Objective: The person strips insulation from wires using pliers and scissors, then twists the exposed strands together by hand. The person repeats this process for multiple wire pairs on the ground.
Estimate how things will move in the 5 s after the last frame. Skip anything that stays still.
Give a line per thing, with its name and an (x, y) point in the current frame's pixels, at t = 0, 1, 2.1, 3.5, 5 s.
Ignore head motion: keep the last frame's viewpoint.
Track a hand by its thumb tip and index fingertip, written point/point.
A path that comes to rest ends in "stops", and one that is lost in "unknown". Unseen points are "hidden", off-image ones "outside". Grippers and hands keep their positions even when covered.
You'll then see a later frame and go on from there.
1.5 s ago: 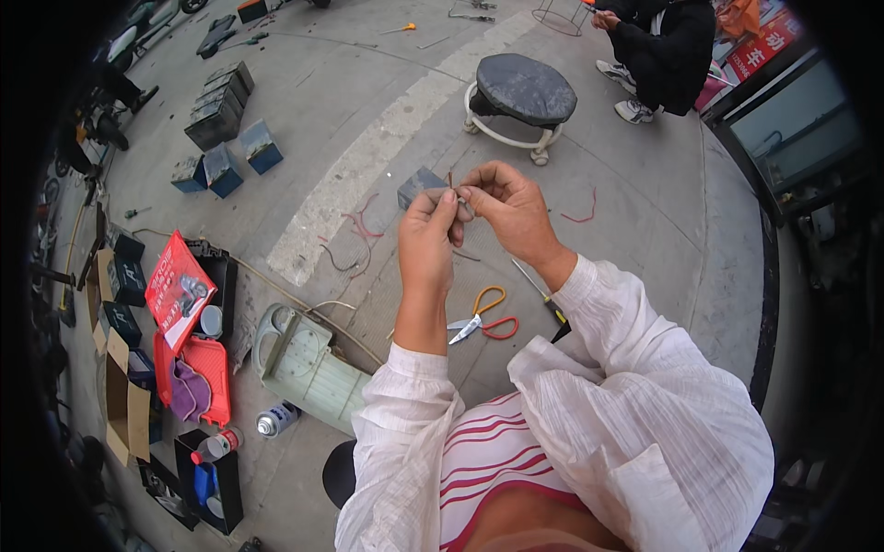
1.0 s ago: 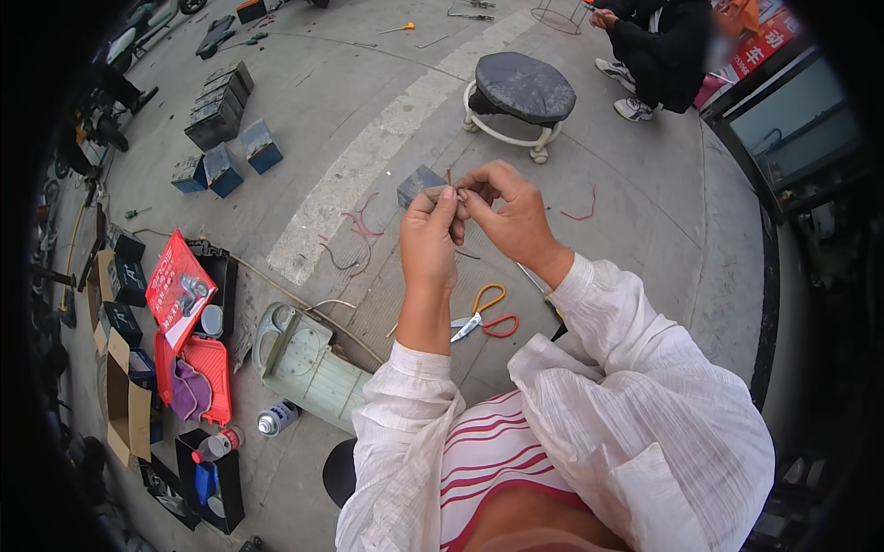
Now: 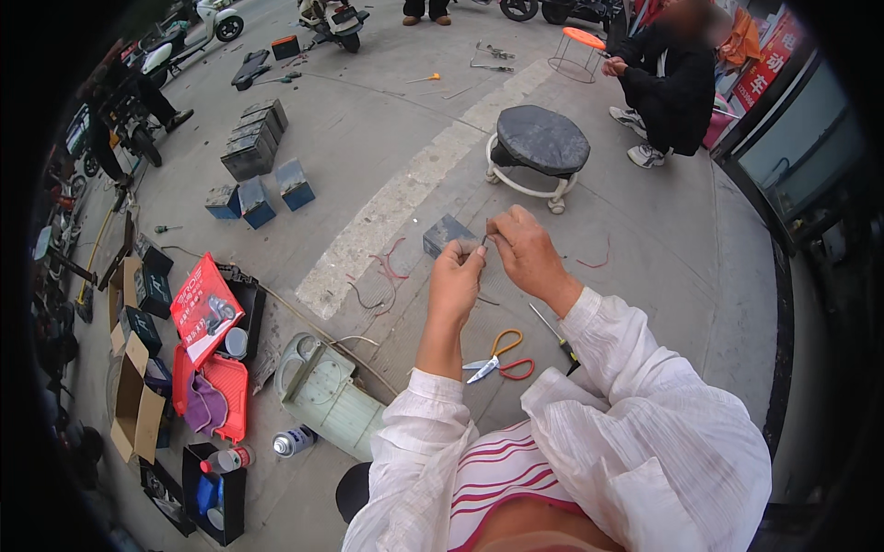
short black wire with stripped copper ends: (481, 248) (457, 270) (461, 278) (446, 278) (462, 268)
left hand: (483, 248)/(483, 251) (462, 249)/(461, 255) (470, 265)/(466, 270) (452, 247)/(460, 251) (464, 259)/(463, 262)
right hand: (499, 235)/(495, 230) (485, 228)/(486, 220) (480, 254)/(479, 251) (477, 250)/(468, 224) (476, 247)/(483, 243)

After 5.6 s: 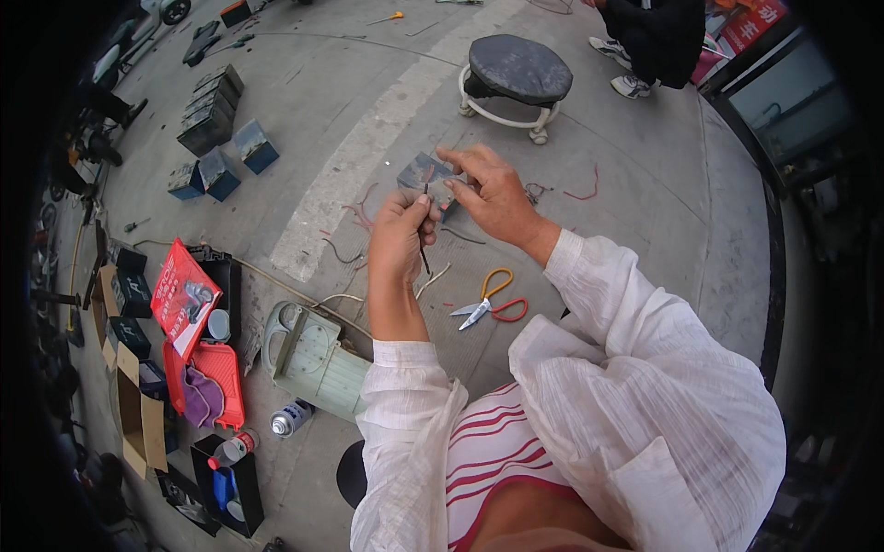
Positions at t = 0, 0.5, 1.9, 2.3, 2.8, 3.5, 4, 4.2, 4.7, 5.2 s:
short black wire with stripped copper ends: (420, 229) (424, 222) (406, 221) (407, 221) (395, 207) (455, 202) (431, 248) (420, 230) (386, 173) (403, 177)
scissors with yellow and red handles: (485, 305) (485, 305) (485, 305) (485, 305) (485, 305) (485, 305) (485, 305) (490, 305) (526, 210) (455, 192)
left hand: (424, 195)/(427, 198) (425, 191)/(428, 195) (380, 191)/(390, 191) (375, 193)/(383, 192) (376, 186)/(385, 181) (448, 201)/(441, 187) (429, 241)/(441, 240) (416, 213)/(428, 216) (363, 146)/(380, 141) (406, 177)/(404, 185)
right hand: (454, 183)/(444, 161) (456, 188)/(449, 168) (437, 220)/(439, 238) (432, 238)/(435, 253) (434, 246)/(430, 243) (471, 211)/(470, 205) (507, 317)/(494, 298) (498, 308)/(494, 300) (514, 234)/(521, 228) (444, 237)/(474, 198)

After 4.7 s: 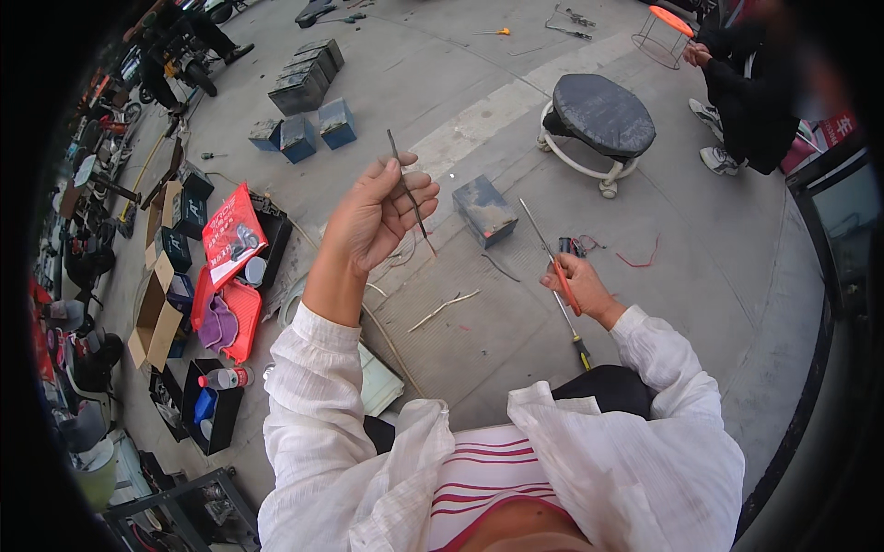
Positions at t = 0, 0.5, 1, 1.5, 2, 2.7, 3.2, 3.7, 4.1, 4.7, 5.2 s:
short black wire with stripped copper ends: (409, 190) (420, 198) (400, 197) (403, 192) (402, 207) (405, 207) (404, 209) (412, 201) (394, 212) (408, 206) (434, 205)
scissors with yellow and red handles: (552, 262) (453, 226) (439, 222) (449, 216) (448, 217) (449, 226) (453, 230) (457, 224) (466, 231) (493, 356) (493, 356)
left hand: (391, 160)/(412, 158) (420, 199)/(421, 206) (404, 204)/(397, 213) (406, 198)/(402, 203) (401, 205)/(411, 202) (433, 217)/(397, 228) (435, 217)/(394, 231) (427, 201)/(409, 222) (395, 184)/(416, 191) (398, 177)/(410, 188) (424, 195)/(438, 187)
right hand: (538, 282)/(550, 278) (437, 266)/(487, 236) (419, 268)/(464, 220) (428, 256)/(474, 219) (434, 249)/(474, 217) (431, 258)/(462, 243) (430, 260)/(463, 254) (433, 241)/(454, 246) (447, 243)/(474, 258) (430, 247)/(431, 264) (454, 229)/(453, 236)

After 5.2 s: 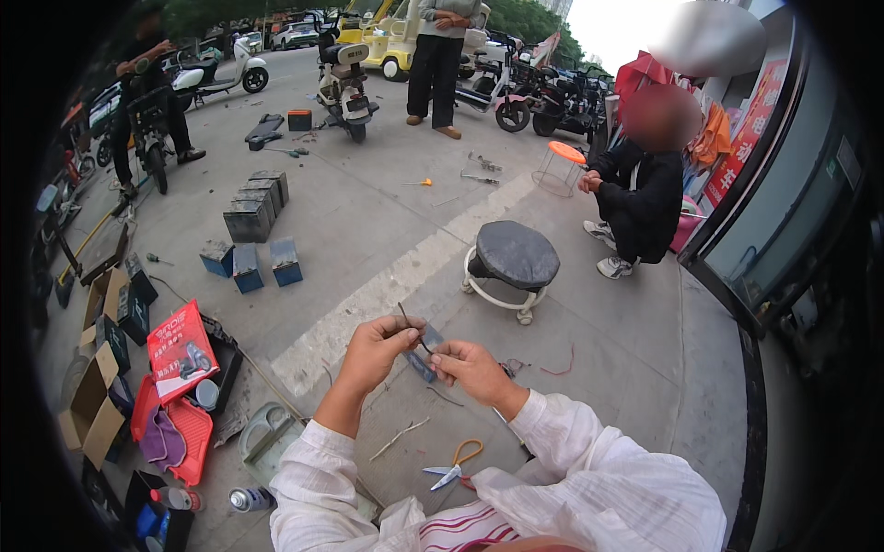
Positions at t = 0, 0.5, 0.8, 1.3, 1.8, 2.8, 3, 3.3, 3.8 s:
short black wire with stripped copper ends: (417, 338) (420, 343) (423, 327) (420, 330) (416, 334) (434, 351) (433, 352) (433, 357) (430, 360)
left hand: (414, 330)/(420, 324) (414, 326)/(415, 330) (412, 316)/(420, 321) (414, 323)/(421, 326) (415, 325)/(421, 330) (438, 349)/(438, 353) (437, 348)/(437, 353) (436, 350)/(437, 356) (434, 354)/(434, 361)
right hand: (433, 356)/(430, 362) (436, 353)/(434, 351) (443, 346)/(437, 347) (434, 349)/(423, 361) (425, 365)/(425, 369) (451, 335)/(450, 333) (449, 336)/(450, 336) (452, 345)/(451, 337) (450, 349)/(448, 344)

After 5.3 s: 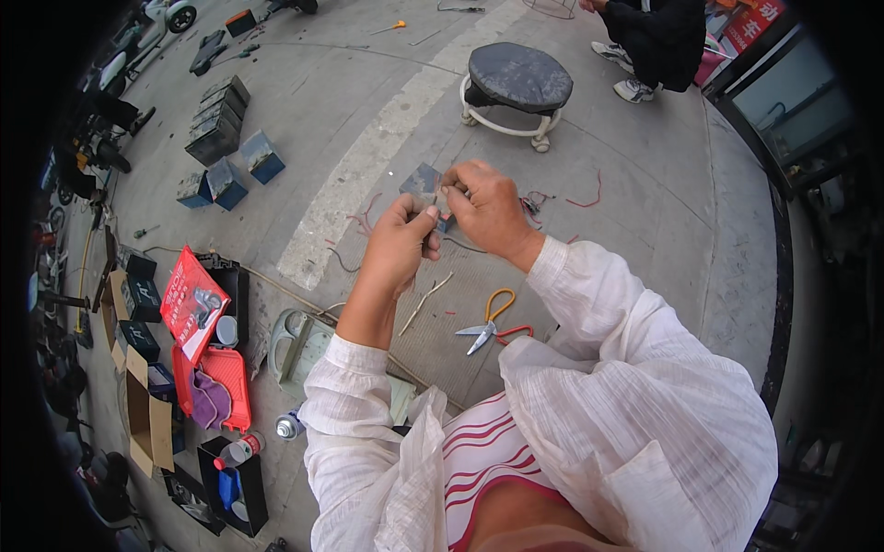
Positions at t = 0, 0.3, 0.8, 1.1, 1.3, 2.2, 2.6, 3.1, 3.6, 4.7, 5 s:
short black wire with stripped copper ends: (430, 221) (426, 225) (426, 224) (429, 228) (430, 230) (428, 241) (442, 317) (459, 331) (396, 302) (478, 263) (474, 268)
left hand: (436, 207)/(435, 218) (430, 203)/(437, 210) (431, 205)/(438, 213) (434, 209)/(439, 216) (436, 211)/(442, 219) (434, 220)/(441, 229) (454, 314)/(463, 317) (463, 323)/(469, 333) (406, 290)/(412, 296) (487, 249)/(488, 252) (489, 256)/(488, 259)
right hand: (452, 189)/(450, 186) (451, 189)/(452, 183) (464, 173)/(463, 162) (447, 196)/(439, 185) (448, 194)/(440, 188) (450, 210)/(441, 204) (459, 300)/(453, 299) (481, 302)/(472, 305) (501, 242)/(498, 241) (491, 244)/(487, 245) (495, 244)/(490, 238)

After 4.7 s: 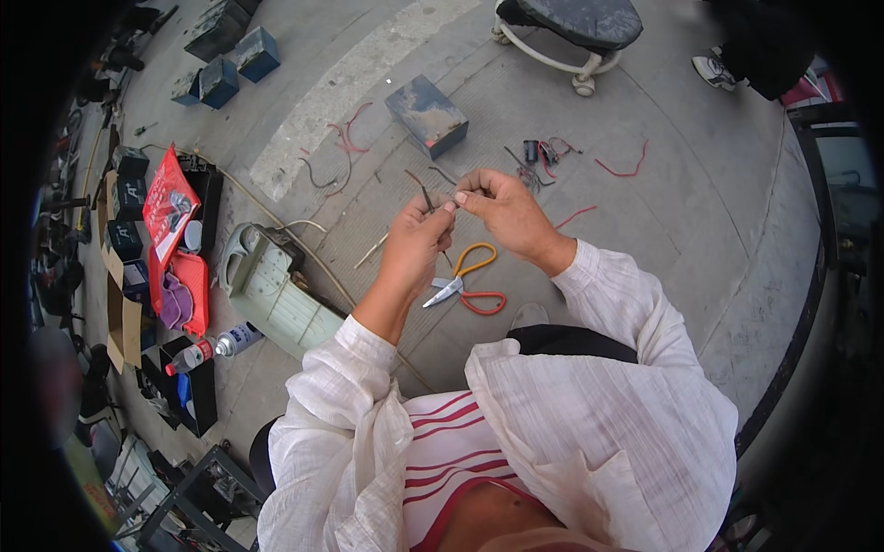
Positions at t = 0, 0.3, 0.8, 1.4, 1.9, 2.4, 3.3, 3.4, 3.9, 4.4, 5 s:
short black wire with stripped copper ends: (434, 218) (431, 222) (431, 200) (358, 124) (307, 128) (306, 116) (274, 162) (303, 156) (313, 82) (214, 193) (437, 204)
left hand: (450, 202)/(453, 205) (453, 211)/(453, 214) (447, 200)/(443, 197) (397, 111)/(404, 98) (346, 103)/(356, 95) (344, 101)/(354, 112) (289, 119)/(298, 123) (327, 124)/(337, 129) (339, 46)/(350, 54) (240, 154)/(248, 160) (466, 189)/(468, 198)
right hand: (459, 197)/(456, 196) (461, 199)/(459, 189) (447, 191)/(445, 183) (346, 142)/(340, 125) (294, 132)/(287, 119) (286, 92)/(269, 83) (388, 155)/(392, 146) (391, 170)/(395, 161) (437, 122)/(445, 114) (383, 175)/(385, 165) (489, 208)/(489, 201)

